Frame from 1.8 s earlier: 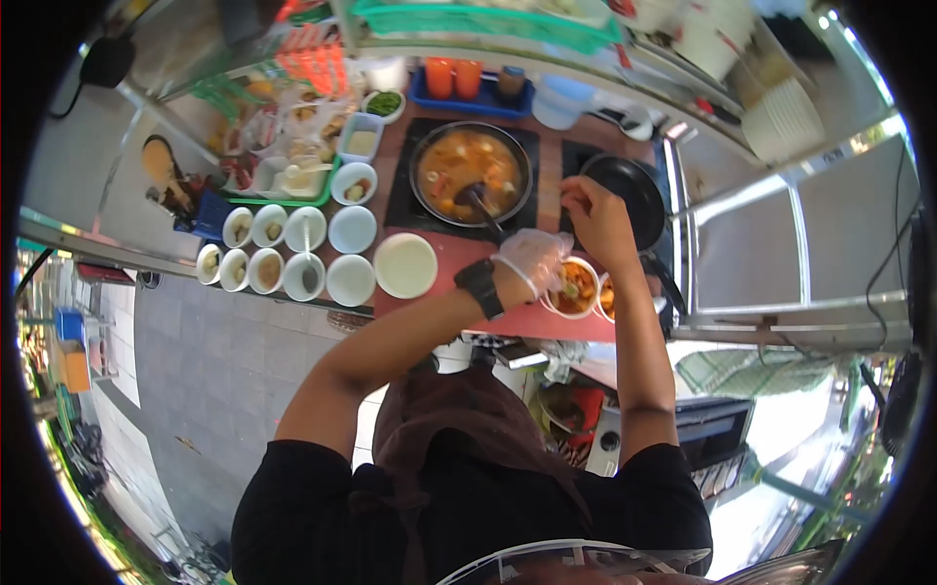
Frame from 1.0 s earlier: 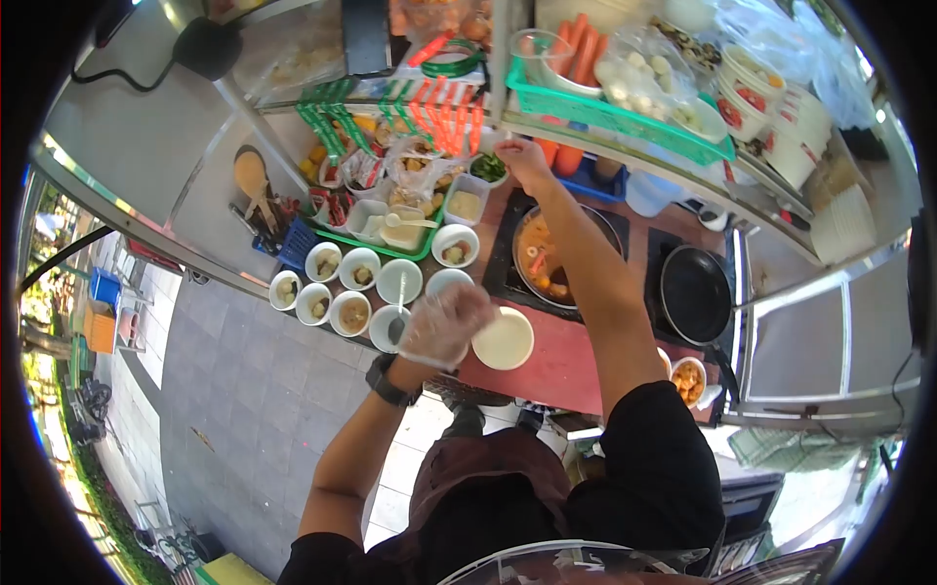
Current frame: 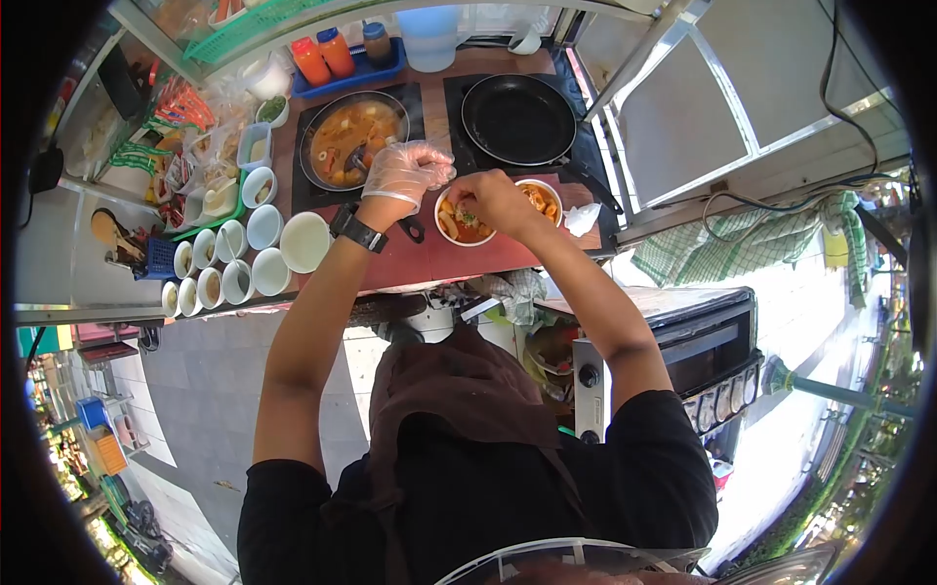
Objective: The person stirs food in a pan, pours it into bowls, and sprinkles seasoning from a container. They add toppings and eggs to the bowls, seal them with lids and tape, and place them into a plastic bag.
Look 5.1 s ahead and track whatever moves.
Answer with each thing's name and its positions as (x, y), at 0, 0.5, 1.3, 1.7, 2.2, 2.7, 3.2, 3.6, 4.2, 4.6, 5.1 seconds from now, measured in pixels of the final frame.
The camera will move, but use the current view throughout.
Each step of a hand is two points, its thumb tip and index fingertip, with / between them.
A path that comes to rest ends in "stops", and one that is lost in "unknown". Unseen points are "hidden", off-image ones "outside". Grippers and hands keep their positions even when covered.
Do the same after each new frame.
pinch of chopped green onion: (451, 187) (496, 163) (532, 196) (541, 204) (531, 208) stops
left hand: (447, 169)/(447, 163) (501, 176)/(495, 166) (526, 194)/(531, 188) (534, 199)/(544, 192) (523, 200)/(528, 196) (518, 154)/(513, 140) outside outside outside outside outside
right hand: (462, 201)/(456, 197) (503, 173)/(502, 168) (552, 206)/(546, 197) (570, 210)/(563, 200) (567, 209)/(558, 199) (554, 215)/(556, 207) outside outside outside outside outside

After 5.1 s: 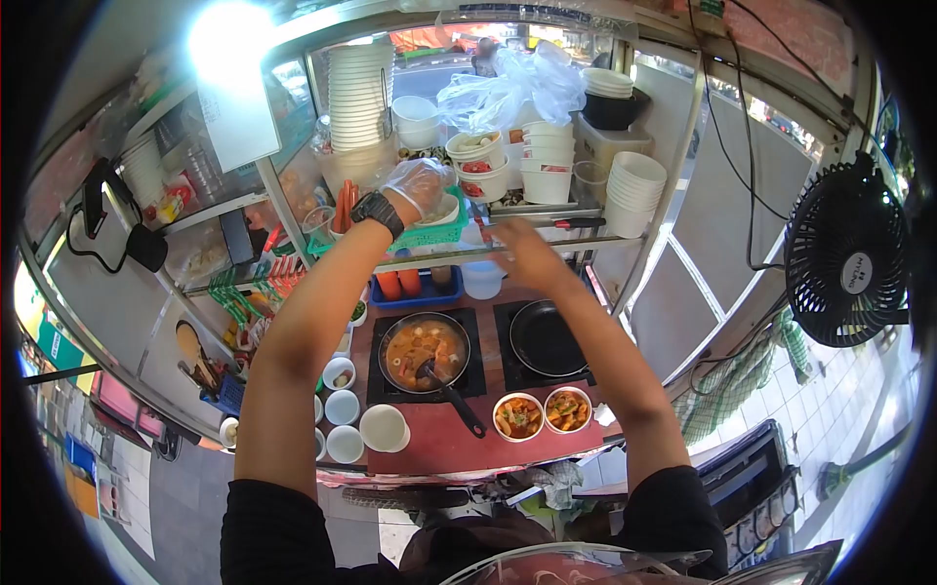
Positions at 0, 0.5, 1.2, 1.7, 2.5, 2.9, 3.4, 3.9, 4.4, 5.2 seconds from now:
small red-handled knife: (482, 227) (480, 227) (539, 445) (531, 455) (539, 461) (562, 461) (561, 472) (557, 470) (554, 472) (538, 477)
small peeled boiled egg: hidden (428, 305) (513, 455) (512, 455) (510, 456) (521, 433) (522, 422) (523, 412) stops
left hand: (437, 190)/(442, 186) (434, 321)/(431, 302) (521, 461)/(517, 448) (517, 461)/(516, 445) (520, 457)/(517, 451) (529, 441)/(530, 423) (526, 410)/(530, 406) (524, 411)/(533, 407) (518, 406)/(533, 412) (388, 181)/(400, 175)
right hand: (495, 256)/(490, 237) (490, 255)/(484, 247) (545, 452)/(539, 448) (541, 458)/(543, 455) (558, 461)/(559, 462) (572, 465)/(578, 467) (573, 477)/(578, 481) (569, 476)/(575, 479) (566, 477)/(570, 481) (548, 484)/(555, 484)

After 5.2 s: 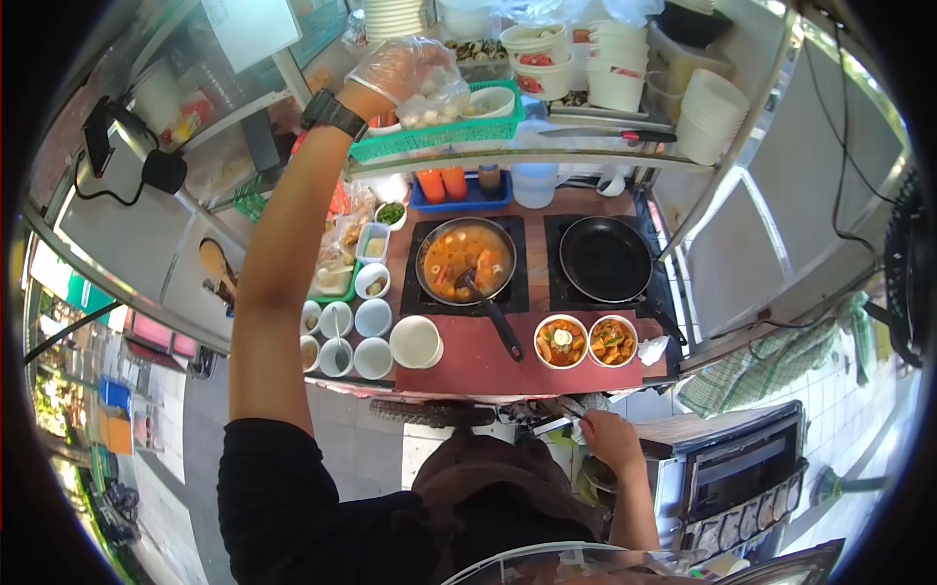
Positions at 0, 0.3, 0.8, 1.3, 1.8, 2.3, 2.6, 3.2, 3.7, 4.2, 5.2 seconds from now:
small red-handled knife: (572, 414) (523, 431) (514, 456) (566, 428) (519, 382) (506, 381) (507, 385) (510, 389) (598, 393) (641, 390) (646, 393)
small peeled boiled egg: hidden hidden hidden hidden (501, 377) (492, 378) (492, 378) (496, 382) (528, 391) (565, 375) (630, 342)
left hand: (431, 67)/(446, 61) (479, 95)/(495, 95) (488, 99)/(491, 93) (517, 204)/(527, 196) (508, 388)/(510, 362) (497, 388)/(502, 359) (497, 390)/(502, 359) (502, 387)/(501, 381) (532, 402)/(534, 387) (631, 341)/(637, 336) (632, 346)/(639, 344)
right hand: (582, 423)/(588, 424) (530, 439)/(537, 438) (518, 470)/(524, 470) (571, 438)/(575, 438) (530, 388)/(537, 387) (515, 385)/(521, 385) (516, 389)/(519, 388) (518, 394)/(519, 396) (601, 406)/(605, 411) (648, 400)/(648, 406) (653, 402)/(654, 409)

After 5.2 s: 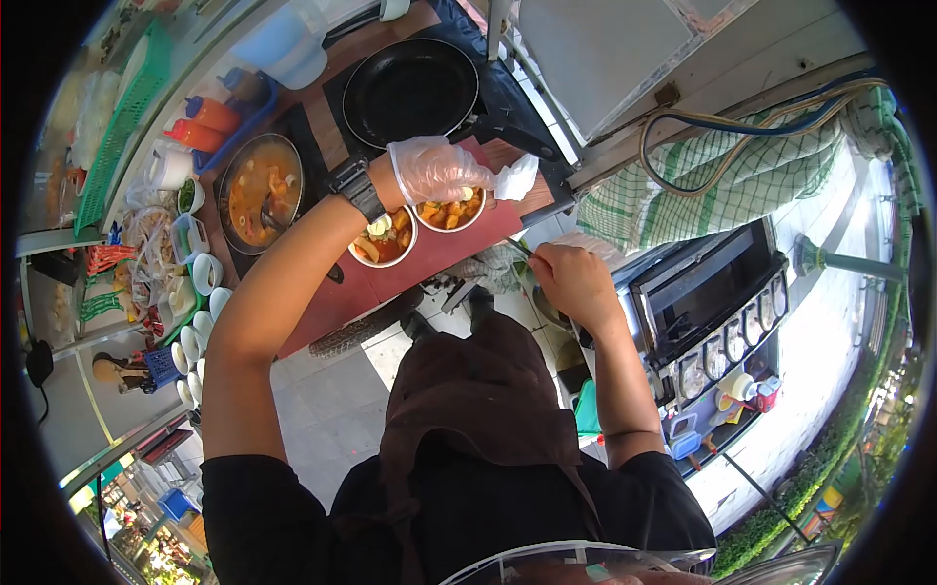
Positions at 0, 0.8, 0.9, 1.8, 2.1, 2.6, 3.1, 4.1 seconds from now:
small red-handled knife: (521, 249) (525, 253) (523, 260) (380, 197) (165, 44) hidden hidden hidden
left hand: (467, 198)/(481, 188) (444, 182)/(471, 182) (447, 180)/(466, 174) (620, 317)/(632, 239) (289, 582)/outside unknown
right hand: (535, 260)/(543, 265) (536, 270)/(543, 272) (536, 276)/(542, 277) (386, 232)/(373, 195) (174, 54)/(184, 42) unknown

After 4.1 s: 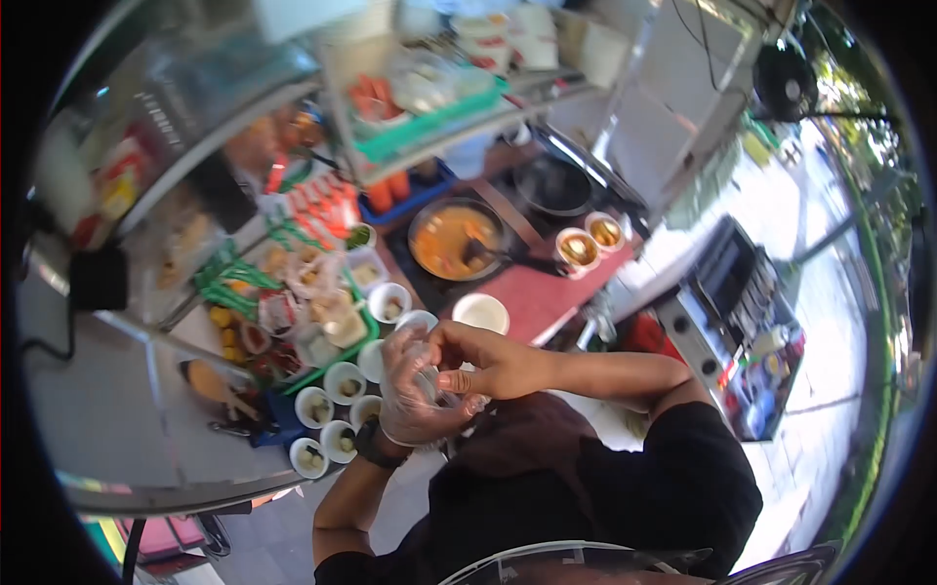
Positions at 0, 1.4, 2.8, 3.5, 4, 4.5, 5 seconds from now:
clear round plastic lid: (435, 383) (578, 245) stops
clear round plastic lid: (435, 388) (600, 279) (643, 285) (604, 226) (604, 227) (609, 220) (641, 195)
left hand: (477, 397)/(431, 343) (608, 274)/(580, 268) (632, 289)/(628, 282) (625, 271)/(613, 240) (614, 276)/(603, 245) (629, 267)/(613, 234) (623, 234)/(618, 233)
right hand: (436, 382)/(433, 363) (568, 225)/(564, 227) (660, 272)/(608, 260) (608, 242)/(589, 218) (607, 241)/(588, 219) (611, 241)/(596, 203) (675, 176)/(627, 168)

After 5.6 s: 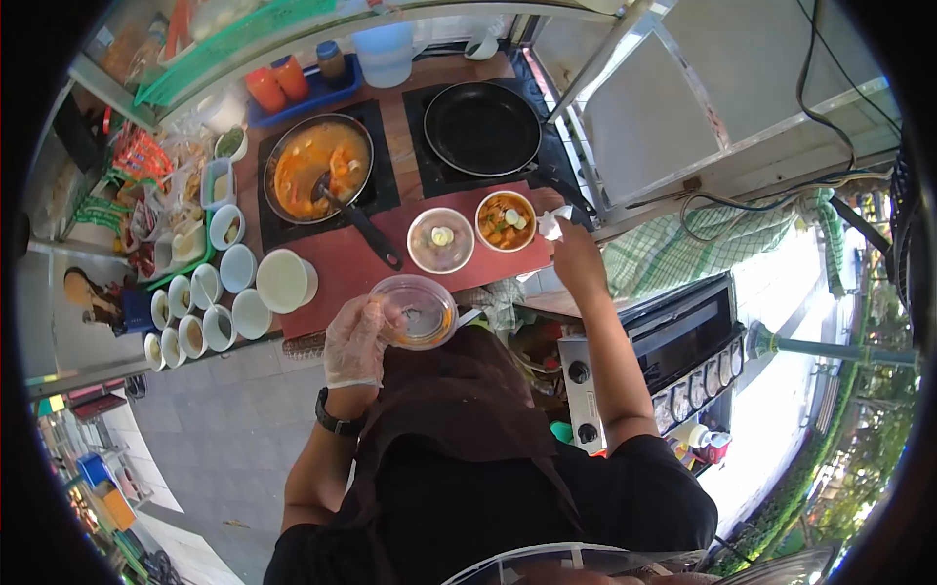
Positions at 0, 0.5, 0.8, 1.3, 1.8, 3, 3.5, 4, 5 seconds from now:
clear round plastic lid: (413, 312) (384, 283) (315, 293) (281, 311) (312, 343) (440, 302) (457, 309) (479, 304) (502, 217)
crumpled white tissue: (553, 222) (480, 279) (337, 280) (286, 361) hidden (425, 340) hidden hidden hidden
left hand: (373, 309)/(384, 299) (347, 293)/(358, 277) (279, 310)/(286, 289) (248, 317)/(258, 300) (297, 332)/(297, 319) (395, 271)/(406, 266) (439, 278)/(442, 260) (457, 277)/(458, 266) (492, 297)/(497, 245)
right hand: (556, 240)/(558, 219) (489, 292)/(486, 271) (366, 313)/(342, 289) (308, 379)/(285, 370) (341, 355)/(345, 342) (432, 332)/(432, 313) (452, 320)/(466, 310) (461, 314)/(476, 298) (501, 255)/(483, 194)

